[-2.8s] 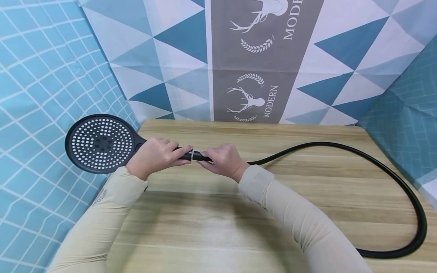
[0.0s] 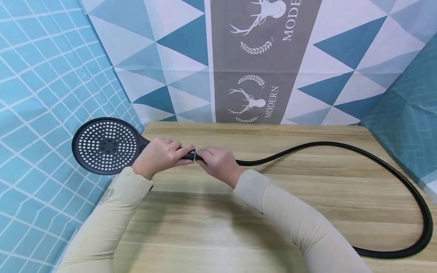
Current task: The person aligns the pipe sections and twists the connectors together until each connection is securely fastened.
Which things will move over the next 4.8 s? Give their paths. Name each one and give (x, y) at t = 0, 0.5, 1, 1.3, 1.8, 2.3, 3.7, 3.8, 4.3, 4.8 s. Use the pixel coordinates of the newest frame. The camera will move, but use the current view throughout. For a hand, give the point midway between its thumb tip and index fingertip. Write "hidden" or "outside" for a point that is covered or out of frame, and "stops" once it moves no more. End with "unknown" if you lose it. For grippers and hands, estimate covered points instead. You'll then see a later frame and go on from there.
dark gray shower head: (115, 146) (116, 154) (119, 167) (127, 170) (133, 175) (138, 172) (139, 171) (130, 171) stops
black shower hose: (396, 173) (397, 173) (395, 172) (392, 171) (392, 169) (391, 168) (387, 168) (387, 168) (392, 170) (392, 170)
left hand: (186, 154) (185, 160) (183, 169) (185, 173) (185, 180) (186, 181) (188, 178) (188, 175) (176, 154) (176, 147)
right hand: (191, 155) (193, 164) (191, 170) (192, 173) (193, 177) (194, 178) (200, 166) (202, 165) (217, 151) (238, 156)

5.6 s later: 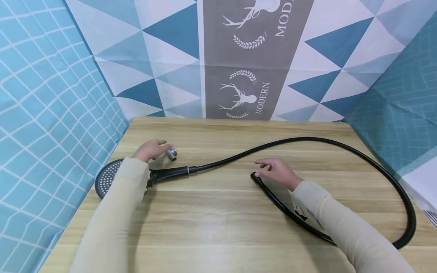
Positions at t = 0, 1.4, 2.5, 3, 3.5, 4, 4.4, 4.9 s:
black shower hose: (380, 167) (382, 168) (386, 168) (388, 169) (389, 167) (387, 168) (386, 168) (388, 172)
small chrome valve fitting: (171, 153) (171, 153) (173, 155) (174, 157) (173, 158) (173, 149) (181, 149) (197, 161)
left hand: (164, 143) (164, 151) (166, 159) (165, 161) (165, 162) (166, 155) (176, 152) (193, 165)
right hand: (252, 169) (256, 183) (257, 184) (256, 182) (258, 179) (257, 175) (259, 174) (263, 180)

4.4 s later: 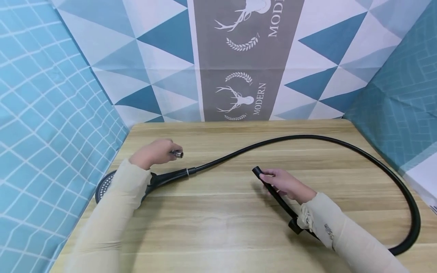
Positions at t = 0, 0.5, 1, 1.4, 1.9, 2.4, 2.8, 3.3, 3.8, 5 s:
black shower hose: (384, 166) (386, 170) (383, 170) (375, 168) (373, 166) (370, 166) (369, 166) stops
small chrome valve fitting: (177, 154) (193, 166) (212, 175) (219, 176) (229, 178) (231, 181) (231, 182) (236, 178) (231, 173) (229, 164)
left hand: (173, 157) (189, 170) (209, 179) (217, 179) (226, 181) (226, 182) (225, 183) (224, 182) (233, 180) (229, 170)
right hand: (258, 175) (261, 181) (255, 190) (245, 192) (241, 194) (239, 194) (238, 194) (238, 194) (240, 190) (240, 183)

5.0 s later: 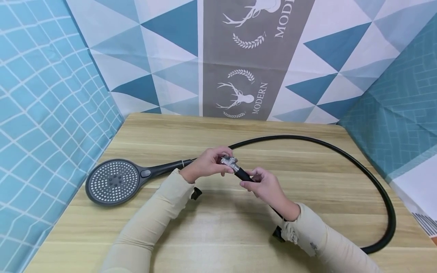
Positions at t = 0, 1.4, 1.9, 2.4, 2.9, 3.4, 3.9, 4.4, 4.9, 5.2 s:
left hand: (229, 167) (224, 169) (226, 168) (226, 167) (224, 168) (222, 170) stops

